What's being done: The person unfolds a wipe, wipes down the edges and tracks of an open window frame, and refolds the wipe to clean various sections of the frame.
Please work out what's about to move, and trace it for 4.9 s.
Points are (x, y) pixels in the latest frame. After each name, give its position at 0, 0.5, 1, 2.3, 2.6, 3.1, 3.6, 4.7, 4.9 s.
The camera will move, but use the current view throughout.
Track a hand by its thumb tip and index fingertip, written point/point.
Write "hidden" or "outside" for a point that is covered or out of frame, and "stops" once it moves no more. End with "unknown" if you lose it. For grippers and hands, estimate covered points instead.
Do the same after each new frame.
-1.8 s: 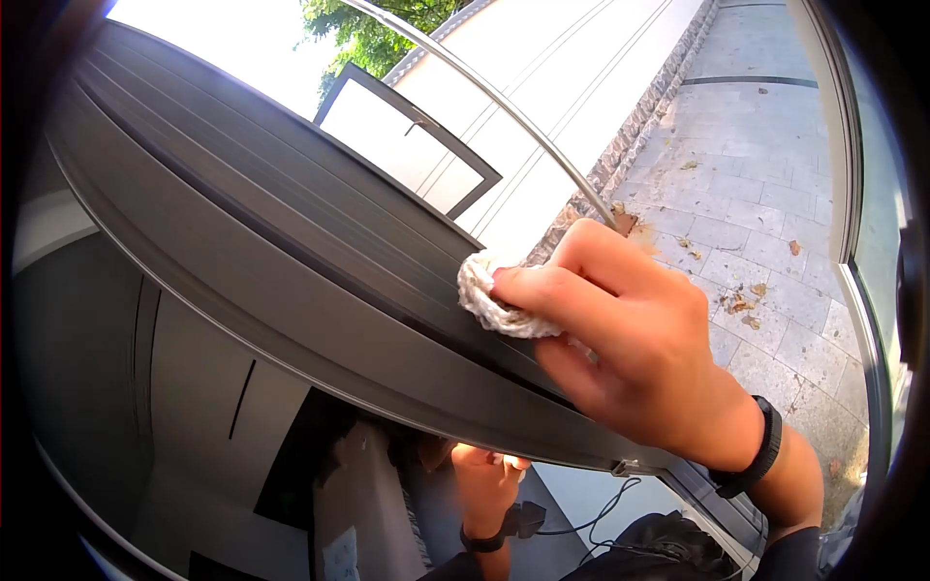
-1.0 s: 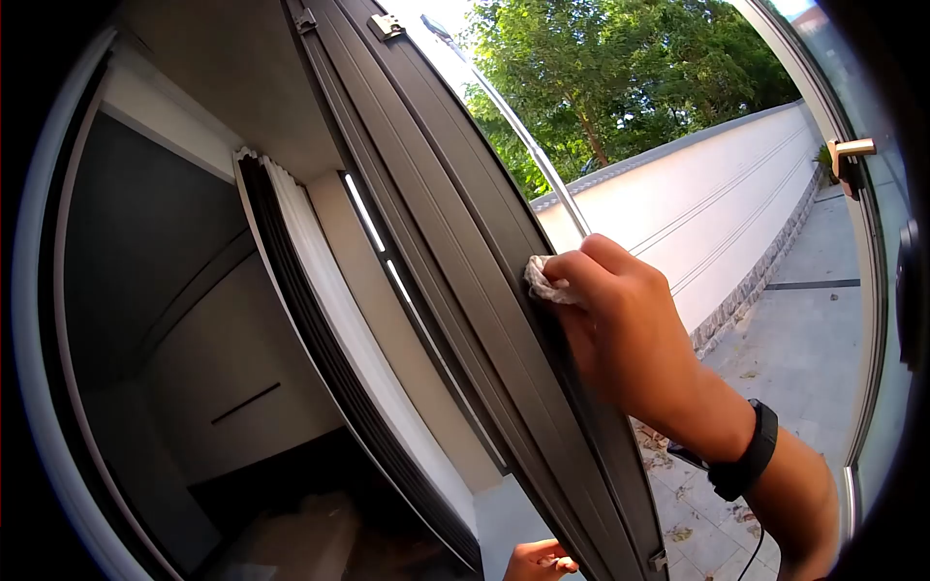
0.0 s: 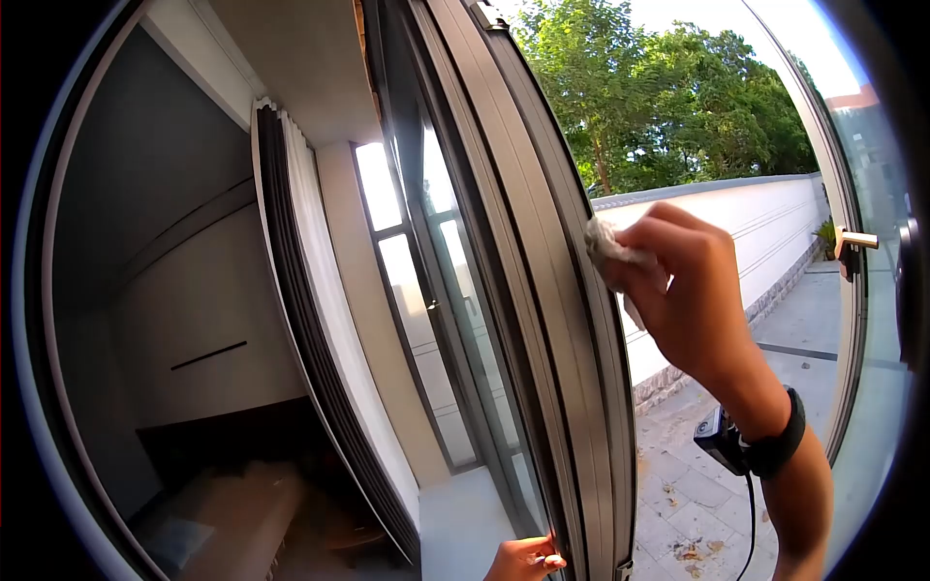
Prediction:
soiled white wipe: (607, 244) (486, 146) (579, 557) hidden hidden hidden hidden hidden hidden
right hand: (611, 260)/(614, 249) (491, 164)/(504, 178) (581, 578)/(582, 553) unknown

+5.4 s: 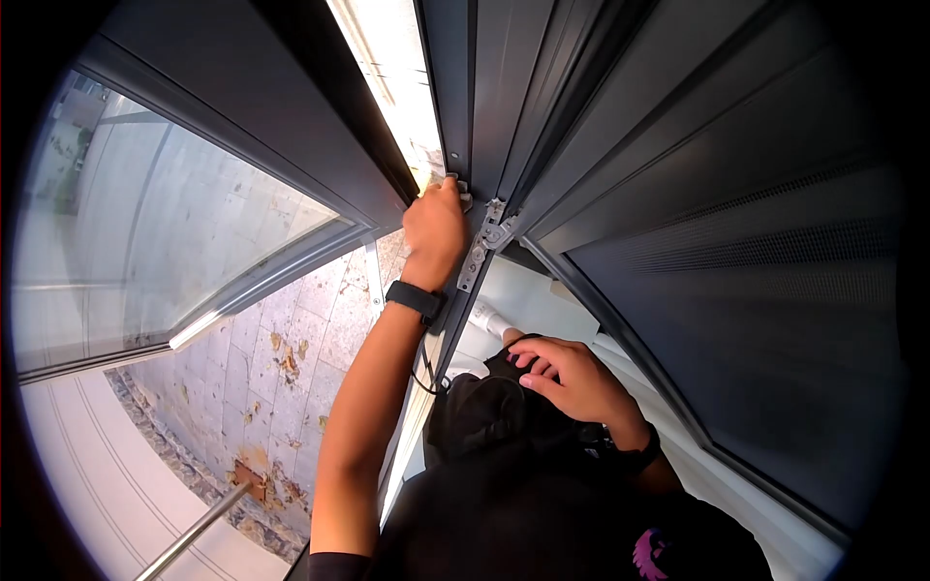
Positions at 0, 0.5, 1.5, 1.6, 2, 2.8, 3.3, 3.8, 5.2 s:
soiled white wipe: (459, 192) (434, 182) (463, 191) (462, 193) (451, 180) (426, 281) (446, 228) (404, 336) (357, 386)
left hand: (451, 204)/(451, 195) (452, 195)/(450, 195) (454, 201)/(460, 186) (455, 201)/(461, 187) (457, 196)/(463, 200) (418, 298)/(430, 272) (437, 246)/(450, 223) (394, 360)/(408, 329) (350, 404)/(356, 382)
right hand: (526, 380)/(515, 353) (509, 383)/(504, 358) (507, 369)/(498, 355) (505, 370)/(496, 357) (513, 373)/(499, 359) (514, 362)/(501, 354) (513, 362)/(495, 354) (506, 369)/(493, 363) (473, 372)/(457, 372)

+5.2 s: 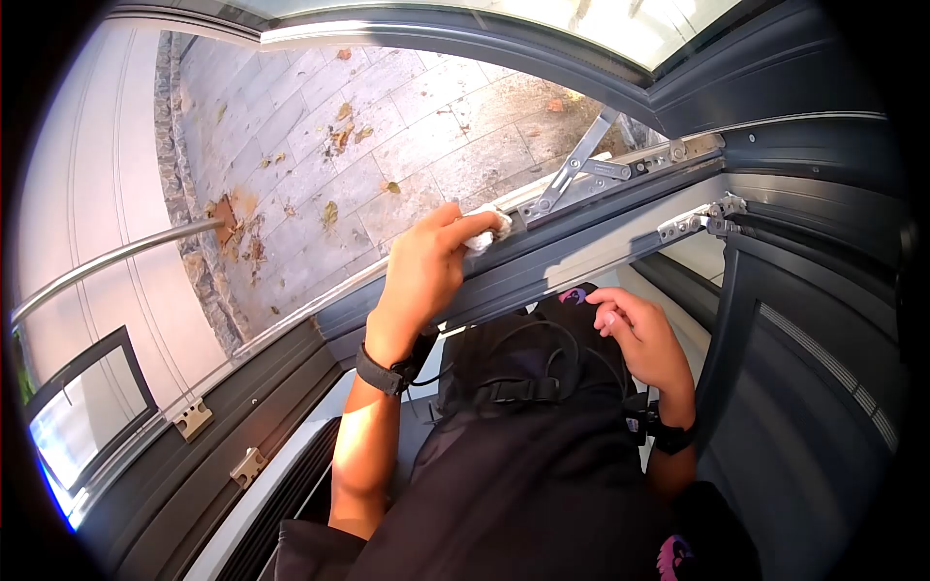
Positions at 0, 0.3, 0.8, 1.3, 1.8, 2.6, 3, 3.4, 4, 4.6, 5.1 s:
soiled white wipe: (487, 229) (424, 203) (483, 231) (496, 232) (447, 193) (432, 198) (447, 210) (504, 233) (458, 254) (453, 258) (412, 270)
left hand: (457, 241)/(491, 225) (415, 227)/(444, 200) (441, 234)/(475, 216) (465, 232)/(488, 217) (438, 202)/(447, 188) (426, 199)/(436, 188) (438, 208)/(451, 198) (470, 238)/(502, 231) (428, 270)/(458, 257) (420, 270)/(452, 263) (391, 281)/(412, 269)

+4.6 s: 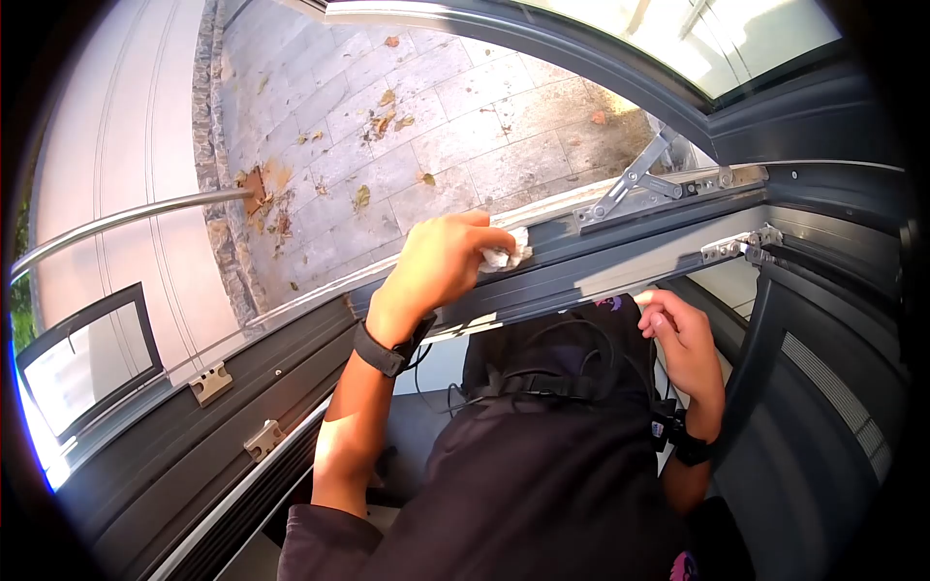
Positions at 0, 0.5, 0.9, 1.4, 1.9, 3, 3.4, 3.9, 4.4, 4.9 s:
soiled white wipe: (507, 251) (463, 258) (533, 324) (586, 300) (594, 297) (590, 301) (589, 298) (565, 277) (552, 270) (546, 265)
small white wad of tissue: hidden hidden (480, 369) (511, 341) hidden (499, 318) (483, 313) (462, 305) (440, 297) (393, 277)
left hand: (473, 259)/(506, 257) (441, 266)/(463, 257) (518, 325)/(536, 274) (537, 286)/(562, 270) (564, 303)/(562, 297) (523, 262)/(538, 248) (535, 259)/(535, 247) (500, 241)/(501, 227) (481, 275)/(477, 263) (445, 245)/(442, 237)
right hand: (653, 315)/(639, 301) (644, 313)/(631, 300) (556, 331)/(547, 262) (598, 291)/(596, 284) (622, 283)/(624, 288) (637, 310)/(650, 271) (642, 294)/(642, 283) (648, 285)/(649, 287) (628, 297)/(641, 301) (669, 268)/(681, 271)

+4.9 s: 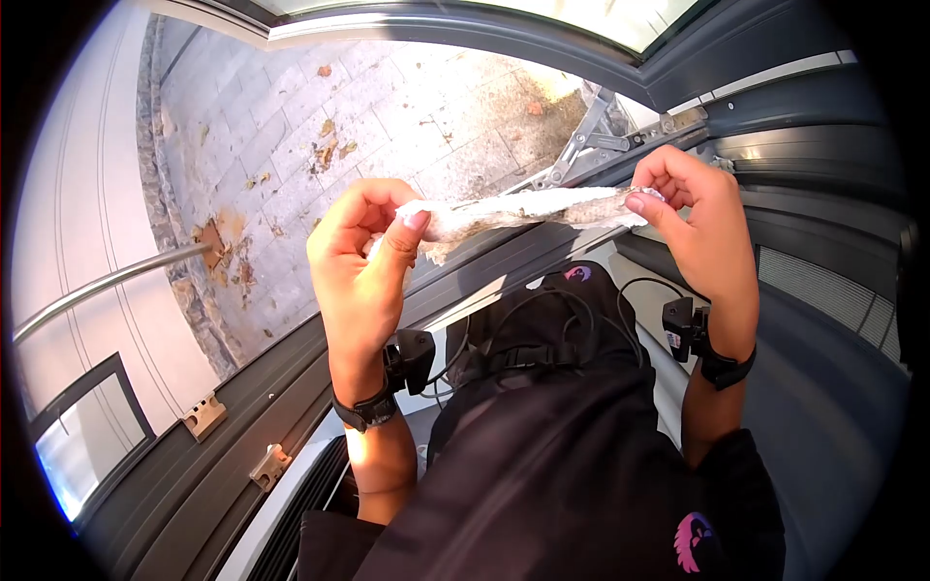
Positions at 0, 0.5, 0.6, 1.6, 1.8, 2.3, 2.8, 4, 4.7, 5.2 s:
soiled white wipe: (520, 211) (509, 210) (508, 211) (532, 189) (539, 214) (551, 251) (582, 228) (571, 196) (548, 197) (542, 221)
small white wad of tissue: (376, 248) hidden hidden (482, 295) (480, 305) hidden hidden (473, 277) (446, 269) (432, 265)
left hand: (422, 206)/(417, 202) (412, 169)/(422, 180) (414, 172)/(424, 182) (529, 255)/(512, 226) (494, 226)/(476, 208) (510, 224)/(504, 212) (535, 197)/(530, 189) (473, 196)/(467, 184) (440, 180)/(441, 185) (435, 190)/(449, 195)
right hand: (633, 196)/(645, 196) (597, 198)/(619, 213) (589, 198)/(612, 215) (603, 245)/(554, 200) (641, 205)/(606, 173) (605, 259)/(600, 236) (623, 220)/(639, 204) (648, 192)/(629, 159) (644, 207)/(642, 171) (637, 214)/(627, 192)

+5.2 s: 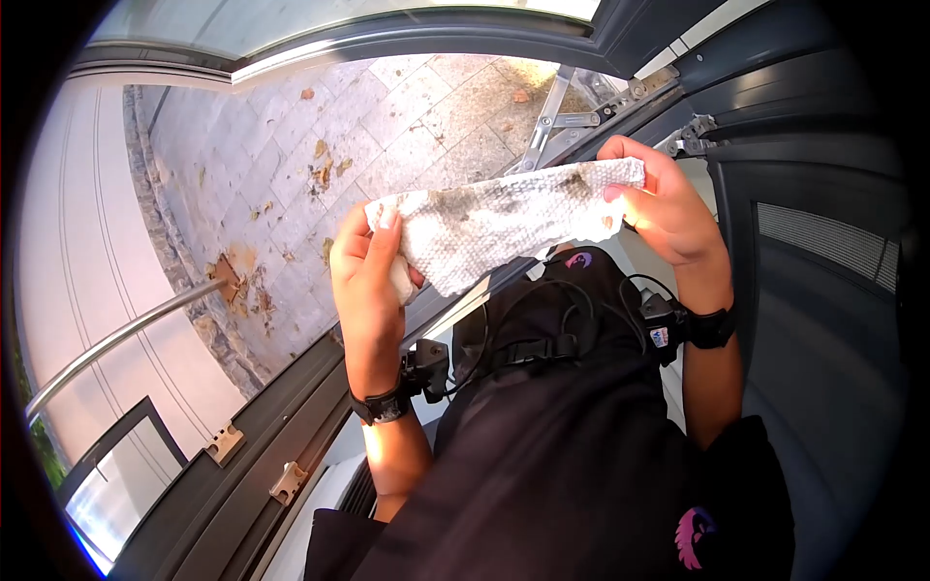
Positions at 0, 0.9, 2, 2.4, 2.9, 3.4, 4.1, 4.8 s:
soiled white wipe: (501, 218) (559, 307) (569, 214) (586, 163) (499, 204) (477, 221) (471, 223) (418, 269)
small white wad of tissue: (401, 279) (496, 292) (520, 280) (525, 278) hidden hidden hidden hidden
left hand: (390, 207)/(407, 208) (534, 272)/(539, 217) (570, 218)/(572, 216) (547, 245)/(550, 227) (509, 256)/(487, 221) (475, 274)/(464, 232) (462, 264)/(457, 232) (435, 310)/(420, 282)
right hand: (603, 191)/(591, 170) (558, 275)/(540, 186) (585, 228)/(592, 186) (600, 176)/(577, 150) (512, 208)/(495, 182) (483, 236)/(474, 202) (476, 246)/(471, 214) (431, 290)/(416, 258)

